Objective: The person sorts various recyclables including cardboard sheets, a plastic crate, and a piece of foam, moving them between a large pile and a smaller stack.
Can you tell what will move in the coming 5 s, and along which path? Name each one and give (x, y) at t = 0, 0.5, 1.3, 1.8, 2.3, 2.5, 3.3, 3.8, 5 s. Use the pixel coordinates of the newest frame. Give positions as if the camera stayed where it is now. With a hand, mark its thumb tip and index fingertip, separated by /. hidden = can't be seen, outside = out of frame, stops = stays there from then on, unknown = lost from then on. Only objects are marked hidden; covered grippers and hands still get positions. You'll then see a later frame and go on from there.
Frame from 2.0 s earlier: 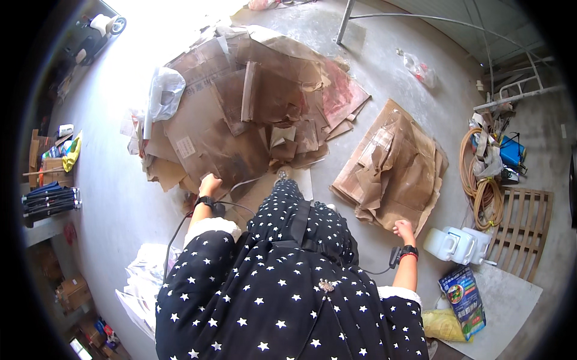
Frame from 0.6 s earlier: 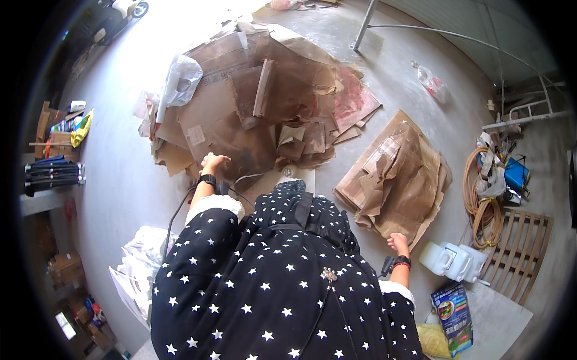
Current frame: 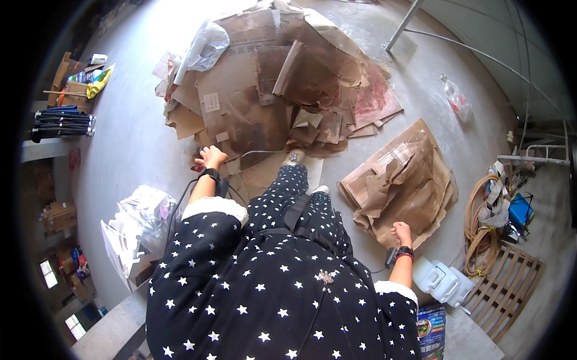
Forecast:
small folded brown cardboard piece: (275, 74) (275, 74) (270, 83) (270, 79) (306, 74) (315, 78) (351, 169) (346, 190) (420, 191)
left hand: (223, 158)/(213, 151) (244, 118)/(238, 116) (265, 111)/(259, 112) (271, 107)/(268, 108) (303, 98)/(303, 97) (319, 106)/(319, 104) (351, 177)/(351, 177) (348, 184)/(346, 182) (357, 189)/(356, 179)
right hand: (395, 225)/(393, 226) (373, 214)/(373, 216) (310, 148)/(311, 149) (320, 153)/(320, 155) (315, 123)/(315, 124) (323, 119)/(323, 120) (338, 205)/(334, 211) (344, 221)/(342, 217) (377, 243)/(371, 243)

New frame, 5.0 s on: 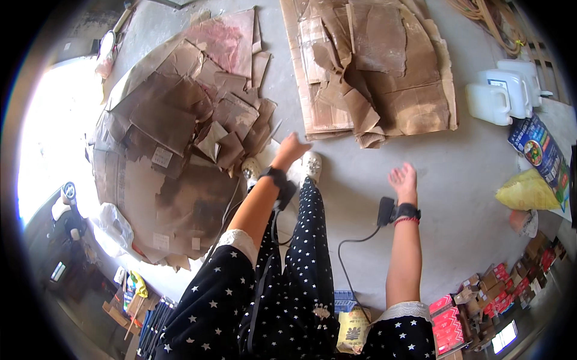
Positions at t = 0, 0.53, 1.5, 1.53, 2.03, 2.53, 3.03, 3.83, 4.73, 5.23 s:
large printed cardboard sheet: (153, 196) (153, 196) (153, 196) (153, 196) (153, 196) (153, 196) (153, 196) (153, 196) (153, 196) (158, 225)
dark wet cardboard sheet with white label: (151, 147) (151, 147) (151, 147) (151, 147) (161, 150) (158, 140) (161, 129) (177, 129) (173, 176) (173, 176)
left hand: (309, 145)/(297, 135) (201, 184)/(193, 186) (180, 171)/(179, 175) (180, 171)/(179, 175) (180, 164)/(180, 169) (174, 152)/(174, 156) (173, 150)/(174, 154) (181, 180)/(182, 183) (175, 237)/(176, 238) (180, 231)/(180, 232)
right hand: (406, 163)/(402, 164) (366, 160)/(365, 162) (228, 168)/(231, 169) (231, 165)/(235, 166) (229, 147)/(233, 149) (201, 172)/(204, 171) (183, 164)/(181, 149) (190, 192)/(189, 183) (308, 202)/(312, 198) (259, 195)/(263, 193)

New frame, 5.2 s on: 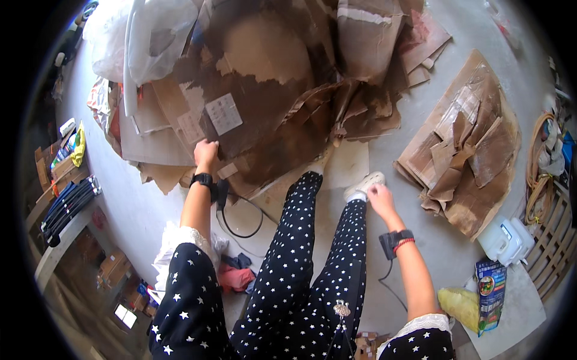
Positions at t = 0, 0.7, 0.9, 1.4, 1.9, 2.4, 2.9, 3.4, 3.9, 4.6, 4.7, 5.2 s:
large printed cardboard sheet: (189, 112) (208, 108) (206, 105) (249, 80) (334, 75) (366, 99) (355, 108) (363, 111) (484, 133) (552, 256) (552, 270) (546, 297)
dark wet cardboard sheet with white label: (257, 76) (256, 78) (255, 73) (285, 48) (349, 57) hidden hidden hidden hidden hidden hidden hidden
left hand: (215, 144)/(211, 143) (200, 143)/(192, 142) (198, 147)/(192, 146) (232, 114)/(220, 119) (345, 77)/(332, 76) (408, 94)/(399, 90) (390, 88)/(376, 84) (406, 69)/(383, 69) unknown
right hand: (370, 190)/(371, 191) (363, 176)/(364, 175) (343, 176)/(344, 177) (278, 188)/(284, 177) (324, 156)/(344, 141) (388, 145)/(402, 145) (372, 136)/(383, 133) (393, 124)/(395, 129) (543, 185)/(545, 188) unknown

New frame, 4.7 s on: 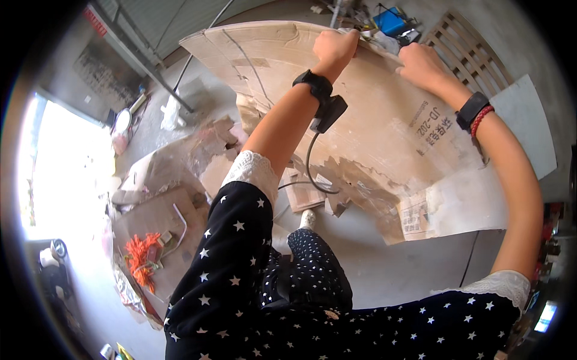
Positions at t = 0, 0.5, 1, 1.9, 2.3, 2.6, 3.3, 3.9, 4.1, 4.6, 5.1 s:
large printed cardboard sheet: (365, 121) (420, 111) (359, 113) (309, 158) (312, 158) (323, 140) (320, 157) stops
dark wet cardboard sheet with white label: hidden hidden hidden (323, 134) (320, 138) (337, 139) (365, 142) stops
left hand: (350, 37)/(350, 52) (430, 26)/(427, 35) (365, 87)/(358, 97) (311, 129)/(306, 136) (325, 120)/(315, 126) (373, 138)/(370, 139) (287, 178)/(283, 180) (306, 194)/(303, 196) (302, 192)/(299, 195) (262, 223)/(260, 220) (238, 236)/(228, 229)
right hand: (399, 68)/(407, 63) (457, 70)/(458, 65) (381, 121)/(379, 122) (338, 154)/(340, 154) (343, 148)/(345, 149) (385, 145)/(387, 147) (362, 207)/(362, 209) (361, 217)/(360, 219) (361, 211)/(360, 213) (339, 203)/(339, 204) (305, 195)/(306, 196)

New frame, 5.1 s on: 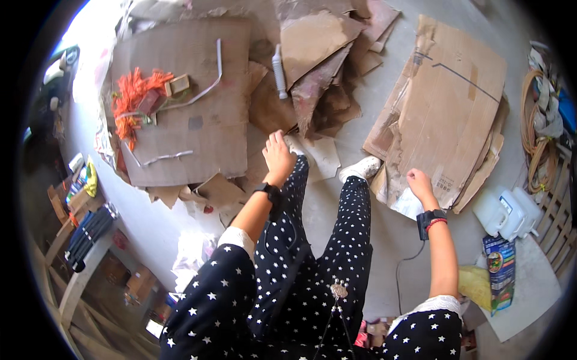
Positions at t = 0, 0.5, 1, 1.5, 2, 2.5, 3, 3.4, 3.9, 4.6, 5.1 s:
tan cardboard piece with damp edges: (314, 40) (314, 40) (314, 40) (314, 40) (321, 41) (342, 43) (368, 47) (368, 47) (351, 51) (463, 126) (498, 211)
left hand: (289, 150)/(282, 131) (221, 109)/(218, 92) (294, 84)/(284, 77) (320, 70)/(321, 72) (310, 70)/(316, 70) (330, 85)/(338, 85) (347, 84)/(352, 86) (339, 87)/(344, 87) (323, 99)/(331, 96) (436, 170)/(438, 174) (473, 221)/(467, 226)
right hand: (409, 177)/(408, 175) (315, 115)/(316, 115) (342, 75)/(341, 76) (329, 55)/(332, 56) (319, 51)/(324, 52) (342, 66)/(346, 66) (362, 73)/(364, 77) (352, 77)/(355, 79) (325, 90)/(330, 88) (471, 203)/(470, 192) (480, 257)/(476, 254)

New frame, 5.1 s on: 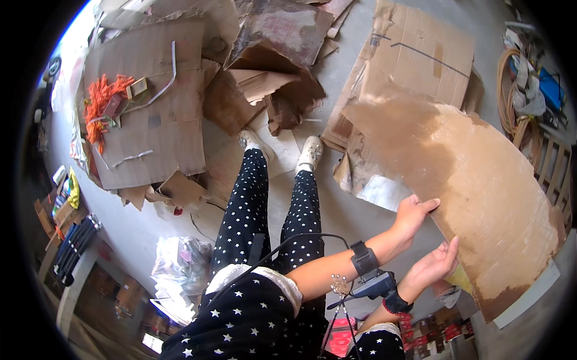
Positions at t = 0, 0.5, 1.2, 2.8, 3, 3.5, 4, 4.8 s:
tan cardboard piece with damp edges: (473, 184) (467, 209) (458, 179) (413, 119) stops
torn corrugated cardboard piece: (279, 40) (279, 40) (279, 40) (279, 40) (262, 68) (269, 52) (300, 27) (368, 83)
left hand: (438, 197)/(433, 204) (447, 182)/(443, 185) (461, 169)/(449, 163) (232, 86)/(226, 83) (231, 80)/(230, 74) (238, 63)/(236, 63) (288, 53)/(284, 51) (335, 117)/(334, 116)
right hand: (456, 241)/(450, 238) (464, 215)/(459, 218) (451, 197)/(446, 195) (266, 95)/(268, 96) (270, 102)/(270, 103) (303, 106)/(304, 109) (307, 62)/(300, 72) (392, 123)/(375, 125)

